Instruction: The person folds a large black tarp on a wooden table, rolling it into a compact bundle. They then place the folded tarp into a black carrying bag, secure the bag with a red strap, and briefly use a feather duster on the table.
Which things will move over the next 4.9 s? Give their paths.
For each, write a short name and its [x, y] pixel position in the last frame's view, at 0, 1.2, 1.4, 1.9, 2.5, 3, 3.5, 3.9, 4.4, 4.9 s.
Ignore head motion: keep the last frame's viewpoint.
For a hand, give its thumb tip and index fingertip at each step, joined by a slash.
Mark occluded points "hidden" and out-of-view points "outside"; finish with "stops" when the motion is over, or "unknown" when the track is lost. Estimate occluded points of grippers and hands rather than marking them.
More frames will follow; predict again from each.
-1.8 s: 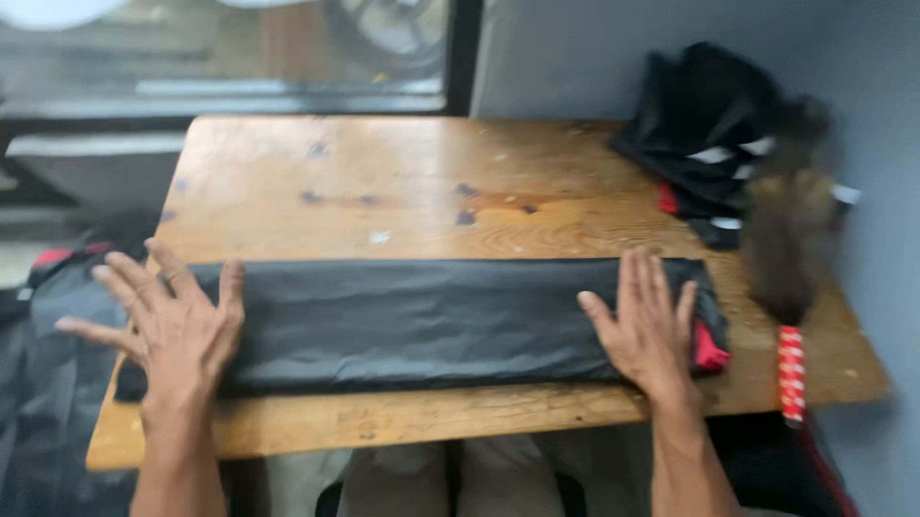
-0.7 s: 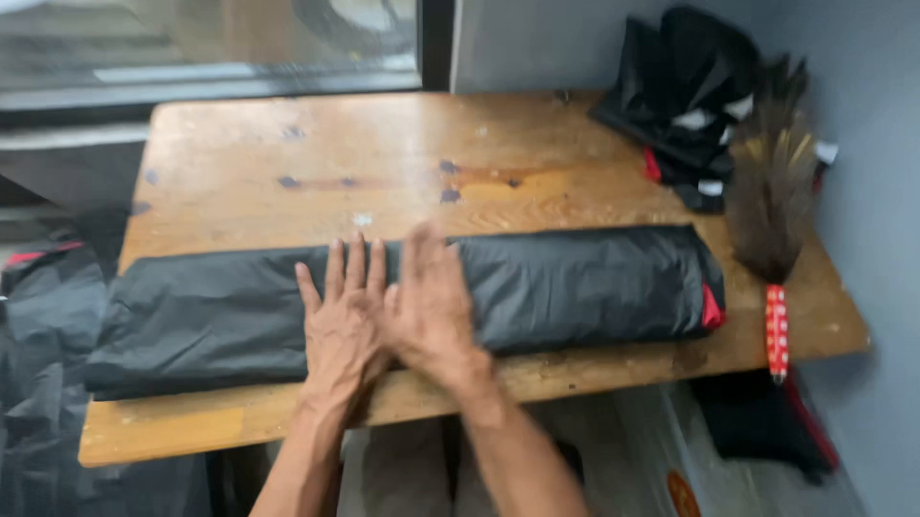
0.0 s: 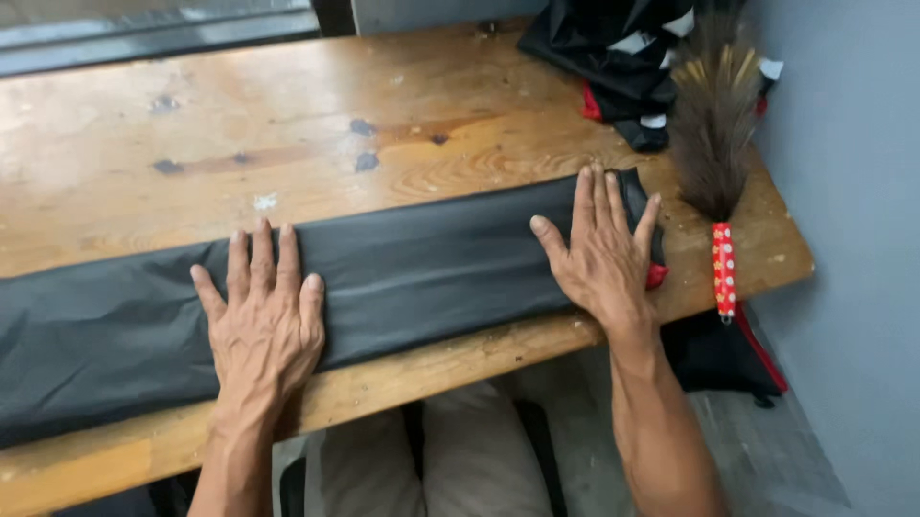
folded black tarp: [323, 293] [332, 301] [323, 298] [330, 293] [313, 297] [366, 296] [341, 300] [344, 297] [327, 304] [330, 303]
left hand: [315, 284]/[289, 232] [307, 274]/[211, 208] [320, 279]/[263, 233] [307, 294]/[269, 237] [321, 282]/[265, 228] [126, 308]/[42, 276] [102, 318]/[3, 291] [103, 312]/[22, 284] [102, 323]/[2, 286] [170, 329]/[128, 249]
right hand: [535, 224]/[583, 172] [535, 229]/[588, 174] [531, 226]/[582, 177] [180, 322]/[259, 213] [511, 236]/[563, 179] [523, 238]/[582, 186] [524, 243]/[583, 186] [526, 241]/[581, 181] [523, 242]/[578, 184] [553, 231]/[574, 179]

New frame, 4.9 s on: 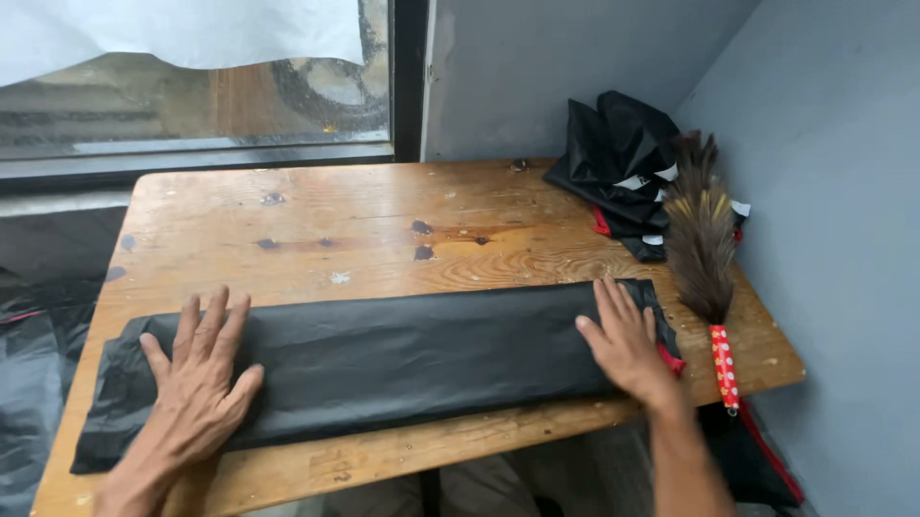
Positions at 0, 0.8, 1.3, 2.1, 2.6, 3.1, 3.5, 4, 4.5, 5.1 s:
folded black tarp: [391, 362] [403, 299] [384, 335] [389, 331] [376, 334] [364, 338] [379, 334] [391, 333] [390, 337] [377, 330]
left hand: [256, 370]/[246, 298] [131, 339]/[144, 323] [149, 426]/[176, 375] [379, 301]/[361, 283] [380, 288]/[358, 283] [379, 288]/[359, 283] [371, 285]/[359, 286] [163, 248]/[177, 244] [386, 357]/[376, 309] [228, 322]/[198, 279]
right hand: [580, 318]/[596, 279] [675, 272]/[640, 264] [623, 371]/[599, 338] [439, 305]/[444, 275] [369, 323]/[394, 274] [513, 299]/[543, 258] [567, 295]/[587, 258] stops

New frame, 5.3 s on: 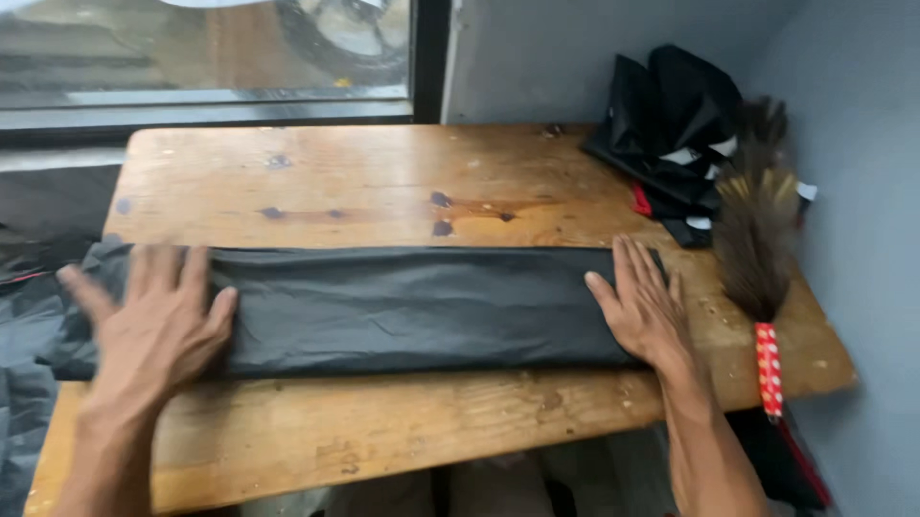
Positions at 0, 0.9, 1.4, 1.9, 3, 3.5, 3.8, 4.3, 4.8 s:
folded black tarp: [377, 310] [373, 313] [366, 319] [375, 316] [361, 314] [379, 314] [397, 313] [369, 318] [346, 342]
feather duster with red handle: [759, 254] [759, 254] [759, 254] [759, 254] [759, 254] [759, 254] [759, 254] [759, 254] [791, 243]
left hand: [230, 294]/[203, 245] [375, 278]/[362, 253] [370, 268]/[358, 262] [372, 265]/[356, 259] [370, 269]/[355, 262] [335, 273]/[335, 246] [172, 254]/[172, 229] [388, 288]/[386, 250] [366, 285]/[358, 279]
right hand: [592, 277]/[619, 238] [305, 342]/[360, 264] [531, 294]/[569, 244] [619, 270]/[651, 244] [540, 295]/[572, 249] [569, 284]/[599, 241] [580, 288]/[610, 246] [613, 294]/[629, 251] [772, 352]/[821, 303]

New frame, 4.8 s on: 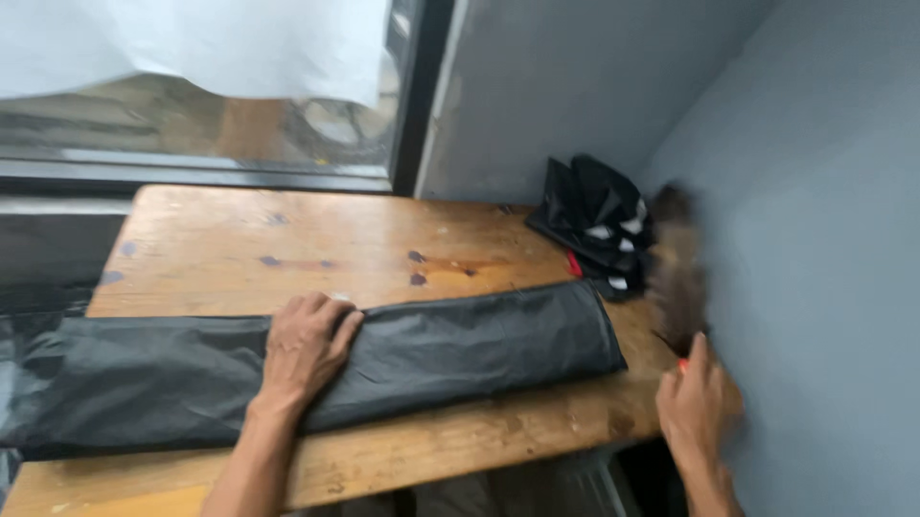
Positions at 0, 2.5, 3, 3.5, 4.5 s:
folded black tarp: [338, 368] [385, 349] [372, 353] [367, 354] [351, 359]
feather duster with red handle: [678, 294] hidden hidden [489, 373] [668, 321]
left hand: [360, 317]/[351, 313] [368, 270]/[359, 271] [351, 287]/[353, 291] [364, 300]/[348, 305] [358, 302]/[344, 306]

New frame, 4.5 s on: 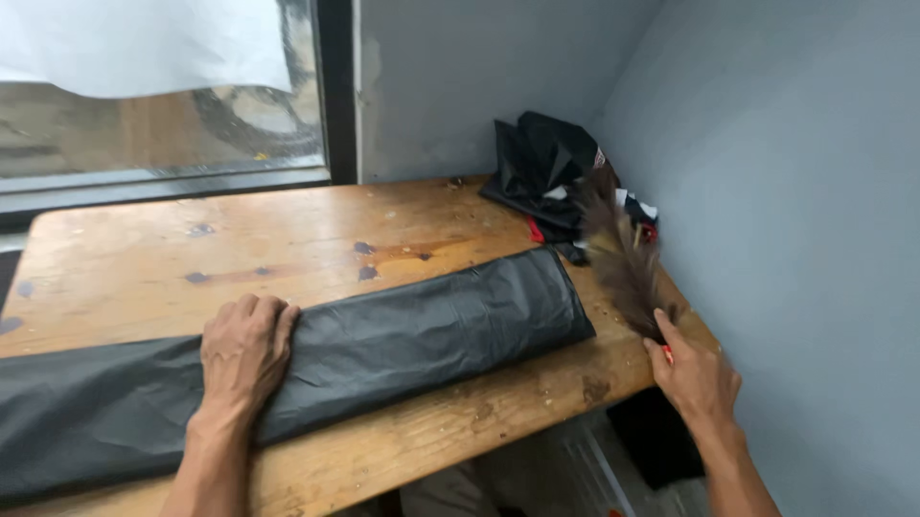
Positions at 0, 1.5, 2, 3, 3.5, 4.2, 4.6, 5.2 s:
folded black tarp: [295, 373] [296, 375] [313, 367] [301, 364] [300, 365] [300, 360] [290, 366] [302, 366]
left hand: [293, 310]/[279, 317] [76, 398]/[30, 356] [71, 374]/[37, 318] [319, 355]/[302, 307] [318, 356]/[302, 305] [307, 369]/[300, 312] [322, 350]/[301, 309] [326, 353]/[306, 305]
right hand: [650, 346]/[658, 313] [357, 358]/[339, 320] [353, 358]/[337, 318] [441, 309]/[453, 269] [499, 275]/[503, 250] [236, 403]/[274, 308] [434, 313]/[454, 262] [486, 284]/[503, 248]

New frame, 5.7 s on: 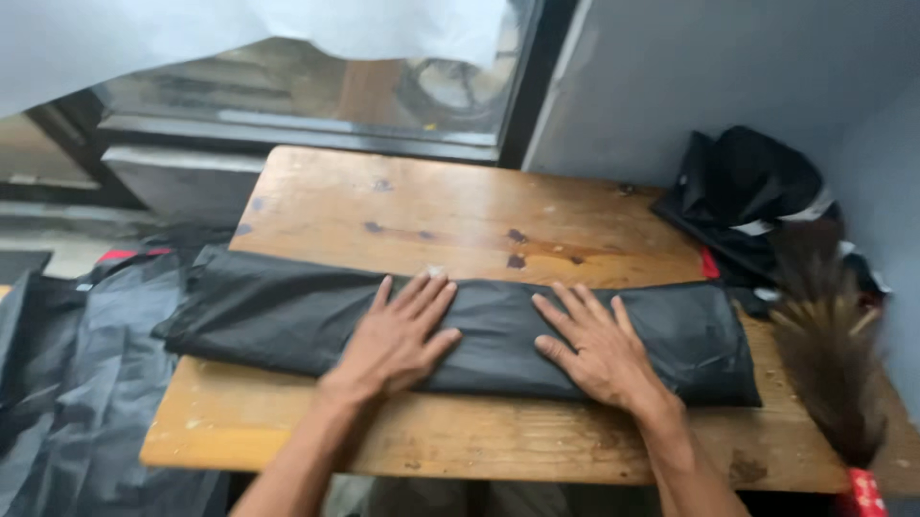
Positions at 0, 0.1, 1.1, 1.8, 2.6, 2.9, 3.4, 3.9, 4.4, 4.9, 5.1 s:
folded black tarp: [453, 336] [455, 337] [447, 333] [449, 334] [451, 334] [455, 336] [454, 335] [451, 336] [434, 336] [438, 334] [442, 337]
left hand: [458, 335]/[453, 287] [403, 320]/[408, 287] [479, 333]/[475, 289] [475, 339]/[471, 294] [481, 338]/[476, 294] [471, 338]/[467, 292] [287, 279]/[289, 253] [451, 324]/[449, 276] [452, 334]/[449, 286] stops
right hand: [535, 341]/[536, 303] [535, 339]/[536, 301] [536, 340]/[538, 299] [566, 339]/[595, 291] [616, 316]/[648, 274] [460, 344]/[480, 293] [455, 347]/[477, 291] [466, 341]/[486, 291] [601, 317]/[619, 279] [709, 329]/[728, 299] [751, 322]/[753, 330]

